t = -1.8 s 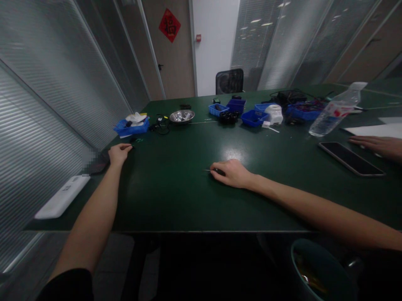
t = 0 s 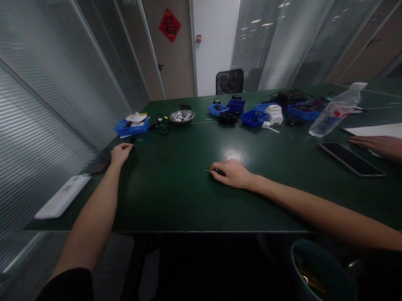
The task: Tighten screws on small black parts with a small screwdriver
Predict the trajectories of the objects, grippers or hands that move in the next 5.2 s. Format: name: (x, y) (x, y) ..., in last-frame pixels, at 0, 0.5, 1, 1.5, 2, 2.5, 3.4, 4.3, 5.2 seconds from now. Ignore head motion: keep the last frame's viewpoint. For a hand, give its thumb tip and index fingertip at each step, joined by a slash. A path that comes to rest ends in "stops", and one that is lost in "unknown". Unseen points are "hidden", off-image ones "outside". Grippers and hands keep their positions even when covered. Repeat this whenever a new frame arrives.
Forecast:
small black plastic part: (132, 148) (132, 149) (132, 149) (132, 149) (132, 149) (131, 148) (191, 163) (197, 173) (199, 175)
left hand: (131, 147)/(132, 146) (131, 149)/(133, 146) (131, 148)/(132, 147) (132, 147)/(130, 148) (132, 147)/(132, 147) (131, 148)/(131, 146) (190, 164)/(193, 164) (201, 177)/(202, 173) (204, 181)/(205, 177)

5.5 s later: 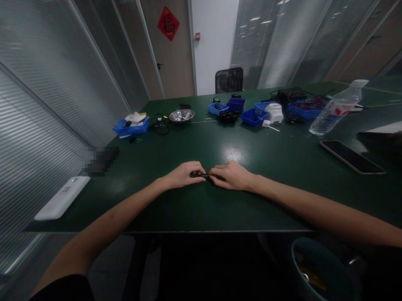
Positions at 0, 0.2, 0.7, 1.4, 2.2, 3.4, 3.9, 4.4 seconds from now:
small black screwdriver: (217, 176) (217, 177) (218, 172) (219, 167) stops
small black plastic part: (199, 175) (199, 174) (196, 168) (204, 185) (136, 147) hidden (135, 150) (135, 150)
left hand: (205, 181)/(207, 177) (205, 180)/(206, 177) (200, 171)/(201, 169) (203, 189)/(211, 185) (140, 150)/(138, 146) (159, 154)/(168, 154) unknown
right hand: (212, 179)/(211, 178) (213, 180)/(211, 179) (214, 173)/(212, 172) (215, 168)/(215, 168) stops

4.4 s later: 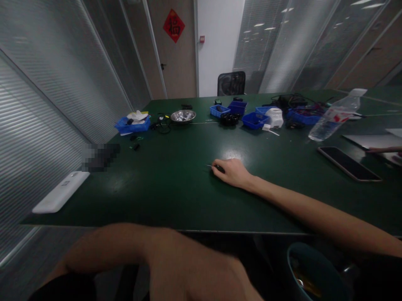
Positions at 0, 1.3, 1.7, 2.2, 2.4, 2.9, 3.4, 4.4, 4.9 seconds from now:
left hand: outside/(220, 298) (128, 149)/(131, 144) (127, 152)/(129, 150) (127, 150)/(128, 150) (127, 147)/(126, 146) (133, 146)/(134, 145) (139, 148)/(137, 147) (138, 148)/(137, 146) (149, 147)/(146, 145)

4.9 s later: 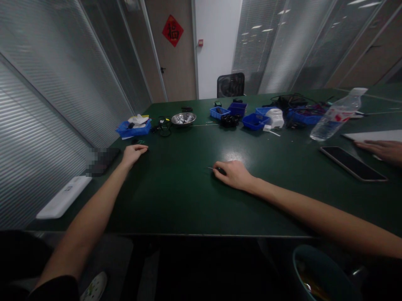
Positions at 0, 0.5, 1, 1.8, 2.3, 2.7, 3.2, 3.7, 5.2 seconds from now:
small black screwdriver: (219, 170) (219, 172) (219, 175) (219, 177) (219, 173) (220, 176) (220, 179) stops
small black plastic part: (142, 150) (201, 174) (199, 176) (201, 177) (200, 176) (198, 175) (199, 177) stops
left hand: (151, 149)/(148, 148) (204, 177)/(208, 165) (202, 180)/(204, 175) (206, 182)/(206, 178) (205, 182)/(205, 178) (201, 180)/(202, 177) (203, 181)/(204, 178) (205, 183)/(206, 179) (205, 184)/(205, 182)
right hand: (214, 171)/(214, 170) (215, 173)/(214, 173) (215, 177)/(214, 178) (214, 179)/(213, 180) (215, 175)/(213, 175) (215, 178)/(214, 179) (214, 181)/(212, 180) stops

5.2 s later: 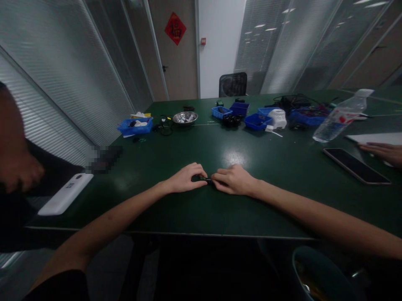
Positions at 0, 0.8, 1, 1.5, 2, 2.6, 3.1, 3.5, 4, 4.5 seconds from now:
small black plastic part: (203, 178) (193, 180) (183, 167) (139, 149) (135, 150) stops
left hand: (207, 184)/(207, 182) (194, 184)/(198, 181) (183, 169)/(185, 166) (140, 152)/(139, 149) (129, 155)/(127, 156) (133, 146)/(132, 143) (133, 144)/(133, 143) (133, 144)/(133, 142) (136, 146)/(135, 145) (137, 148)/(136, 147)

